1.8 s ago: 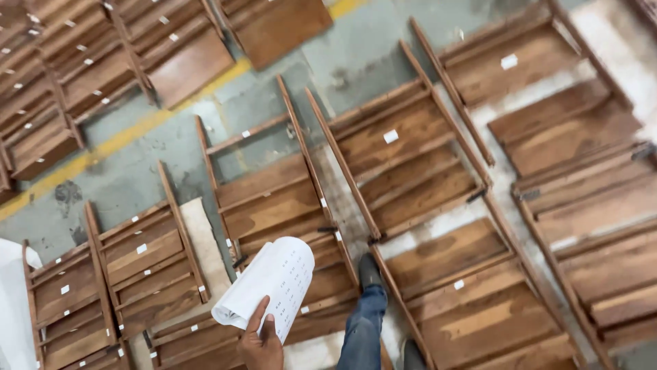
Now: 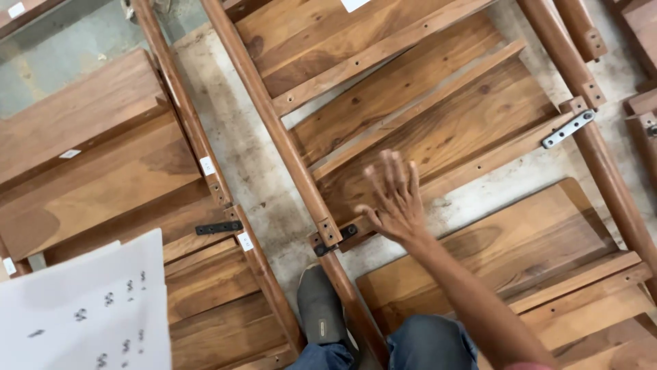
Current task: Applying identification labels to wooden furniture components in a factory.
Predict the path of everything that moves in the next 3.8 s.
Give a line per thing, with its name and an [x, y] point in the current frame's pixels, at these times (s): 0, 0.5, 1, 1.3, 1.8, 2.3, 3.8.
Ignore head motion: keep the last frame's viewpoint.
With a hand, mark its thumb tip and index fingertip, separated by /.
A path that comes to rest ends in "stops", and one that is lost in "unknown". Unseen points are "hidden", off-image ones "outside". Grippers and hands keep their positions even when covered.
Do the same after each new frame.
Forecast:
right hand: [370, 185]/[387, 145] [365, 197]/[394, 161] outside/[425, 325] [463, 335]/[466, 303] outside outside outside

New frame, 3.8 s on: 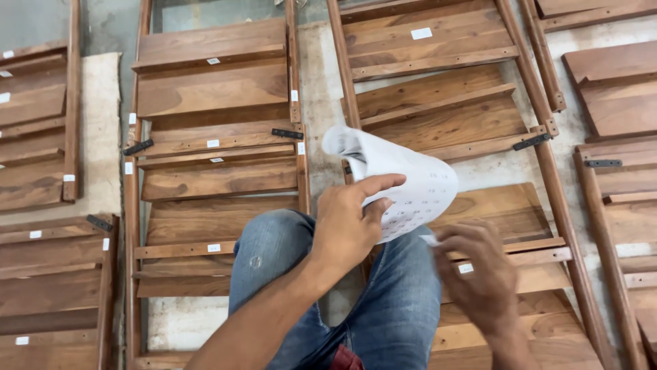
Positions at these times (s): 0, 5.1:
small white label sticker: [429, 241] [446, 156]
right hand: [429, 249]/[440, 246] [431, 117]/[463, 123]

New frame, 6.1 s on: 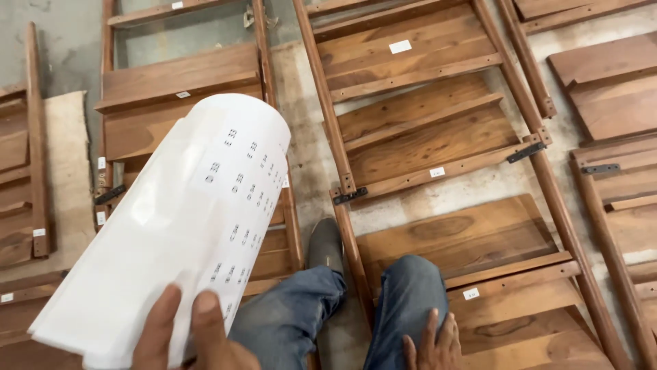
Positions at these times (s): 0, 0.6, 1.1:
rolled white label sheets: hidden [371, 248] [413, 282]
right hand: [406, 334]/[436, 308] [461, 258]/[466, 238] [497, 297]/[499, 271]

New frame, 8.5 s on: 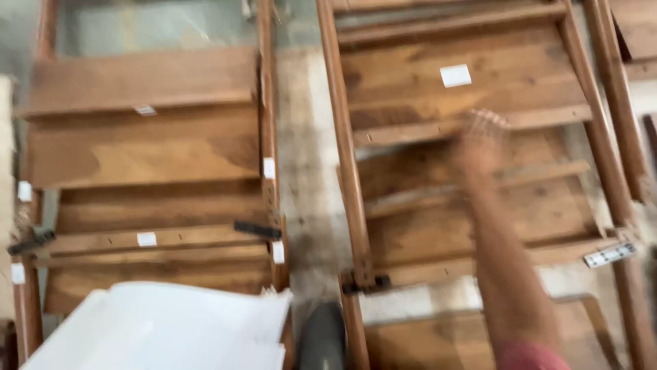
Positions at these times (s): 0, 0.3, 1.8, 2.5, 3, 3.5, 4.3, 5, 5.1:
rolled white label sheets: hidden hidden hidden outside [347, 325] [320, 304] [310, 300] stops
right hand: [452, 147]/[473, 110] [378, 242]/[364, 209] [453, 152]/[458, 121] unknown

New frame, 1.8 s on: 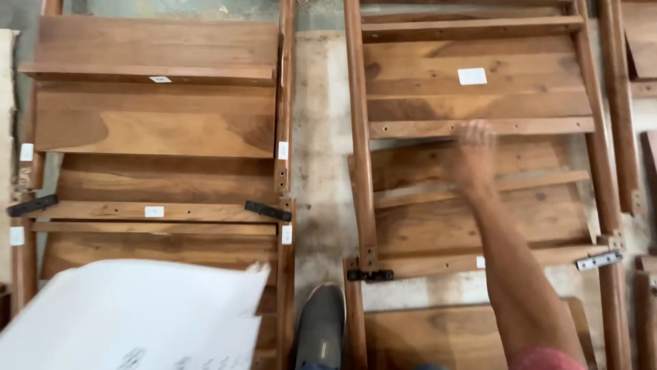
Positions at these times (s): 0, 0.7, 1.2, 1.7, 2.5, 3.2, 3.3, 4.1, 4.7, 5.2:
rolled white label sheets: hidden outside [370, 303] [343, 283] [332, 279] [330, 276] [329, 275] [330, 277] [311, 300] [316, 308]

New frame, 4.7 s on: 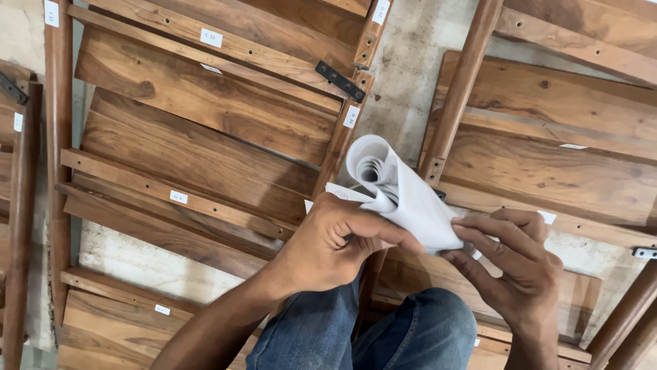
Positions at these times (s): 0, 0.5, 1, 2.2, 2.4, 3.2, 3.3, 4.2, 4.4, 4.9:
rolled white label sheets: [400, 195] [395, 206] [413, 192] [273, 187] [256, 182] [293, 159] [294, 160] [320, 145] [321, 152] [315, 157]
small white label sticker: hidden hidden hidden outside [652, 38] [629, 74] [625, 77] [625, 70] stops
left hand: [397, 240]/[414, 243] [378, 246]/[414, 253] [390, 236]/[414, 236] [243, 231]/[241, 216] [230, 240]/[230, 233] [270, 213]/[279, 201] [273, 208]/[280, 200] [298, 193]/[297, 184] [296, 206]/[297, 196] [289, 212]/[290, 201]
right hand: [445, 254]/[457, 228] [437, 264]/[452, 246] [443, 254]/[453, 245] outside [650, 58]/outside [632, 75]/outside [626, 74]/outside [618, 115]/[641, 72] [611, 107]/[634, 67] [611, 107]/[632, 68]

